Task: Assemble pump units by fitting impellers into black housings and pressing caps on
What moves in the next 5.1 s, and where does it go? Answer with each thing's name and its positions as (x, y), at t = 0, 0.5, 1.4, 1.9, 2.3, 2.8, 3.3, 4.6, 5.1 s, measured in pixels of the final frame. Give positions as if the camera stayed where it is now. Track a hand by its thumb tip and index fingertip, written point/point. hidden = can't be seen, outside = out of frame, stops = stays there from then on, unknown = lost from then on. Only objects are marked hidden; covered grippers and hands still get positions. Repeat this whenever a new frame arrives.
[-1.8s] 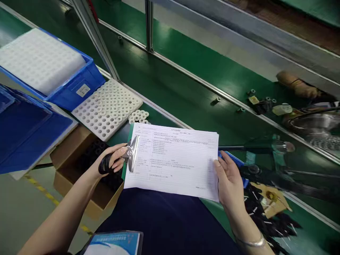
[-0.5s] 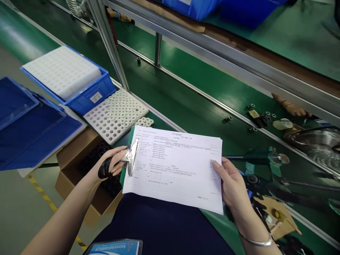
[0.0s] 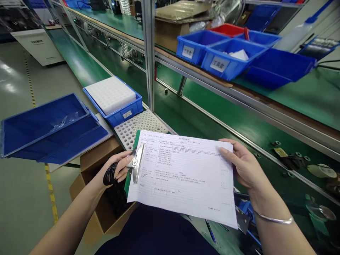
green clipboard with paper forms: (181, 176) (151, 159) (149, 150) (147, 152) (147, 153) (147, 151) (148, 150) outside outside
bunch of black rubber O-rings: (110, 174) (76, 164) (76, 155) (74, 156) (73, 157) (73, 157) (75, 156) hidden hidden
left hand: (133, 157)/(136, 156) (100, 142)/(108, 142) (101, 132)/(108, 132) (98, 134)/(106, 134) (99, 136)/(107, 136) (97, 135)/(104, 136) (99, 133)/(107, 135) unknown
right hand: (219, 149)/(216, 141) (182, 125)/(175, 128) (173, 118)/(172, 126) (173, 120)/(172, 128) (171, 124)/(169, 132) (169, 123)/(169, 131) (173, 121)/(176, 129) outside outside

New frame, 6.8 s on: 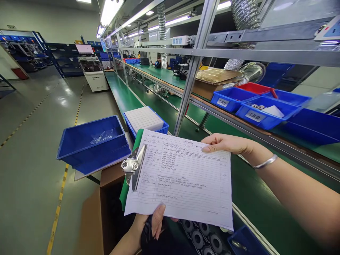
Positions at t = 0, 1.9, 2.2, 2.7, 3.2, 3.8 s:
green clipboard with paper forms: (178, 177) hidden outside outside outside outside
bunch of black rubber O-rings: (147, 232) hidden outside outside outside outside
right hand: (204, 151)/(199, 156) outside unknown

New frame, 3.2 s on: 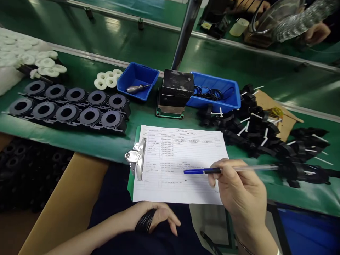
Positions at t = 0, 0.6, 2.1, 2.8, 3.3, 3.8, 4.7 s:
clear ballpoint pen: (234, 169) (188, 220) (189, 165) (210, 178) (205, 202) (198, 205) hidden
blue pen cap: (194, 171) (158, 221) (164, 191) (160, 189) (167, 202) (169, 203) hidden
bunch of black rubber O-rings: (145, 221) (135, 235) hidden hidden hidden hidden (120, 225)
left hand: (172, 207)/(183, 227) (163, 233)/(163, 241) (157, 190)/(151, 196) (157, 187)/(154, 192) (164, 200)/(159, 207) (158, 201)/(159, 213) (144, 209)/(147, 212)
right hand: (224, 166)/(220, 168) (164, 236)/(160, 229) (168, 155)/(174, 157) (186, 171)/(194, 175) (180, 202)/(190, 202) (173, 208)/(181, 205) unknown

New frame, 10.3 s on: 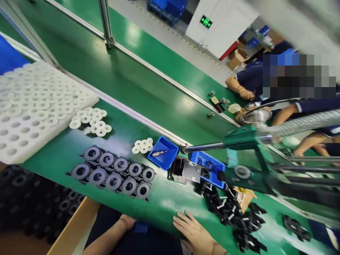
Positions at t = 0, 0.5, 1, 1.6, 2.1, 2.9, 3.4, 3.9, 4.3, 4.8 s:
bunch of black rubber O-rings: hidden hidden hidden (85, 181) (113, 202) (110, 239) (102, 227) hidden hidden hidden
black rubber O-ring: hidden hidden hidden hidden hidden (130, 203) (119, 189) stops

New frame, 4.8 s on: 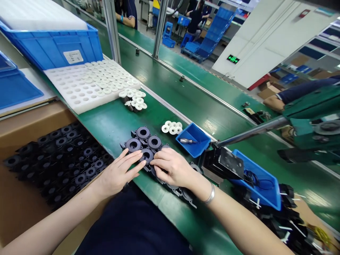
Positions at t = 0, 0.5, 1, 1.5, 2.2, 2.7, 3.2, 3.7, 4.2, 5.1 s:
bunch of black rubber O-rings: hidden (141, 204) (142, 206) (153, 224) (145, 205) (136, 197) (138, 198) (139, 200) (165, 215) (154, 210)
black rubber O-ring: hidden (149, 180) (147, 186) (161, 196) (157, 167) (158, 168) stops
black rubber O-ring: hidden hidden hidden hidden hidden hidden hidden hidden (177, 199) (175, 180)
left hand: (134, 170)/(146, 163) (148, 182)/(154, 174) (154, 189)/(157, 179) (161, 209)/(171, 194) (151, 184)/(164, 174) (148, 181)/(160, 173) (148, 181)/(159, 174) (150, 181)/(159, 174) (173, 203)/(181, 189) (161, 194)/(174, 189)
right hand: (156, 167)/(150, 165) (148, 206)/(154, 201) (152, 219)/(155, 209) (177, 237)/(174, 219) (163, 160)/(165, 161) (167, 165)/(162, 160) (172, 179)/(169, 178) (174, 186)/(167, 181) (182, 197)/(185, 202) (183, 179)/(177, 171)

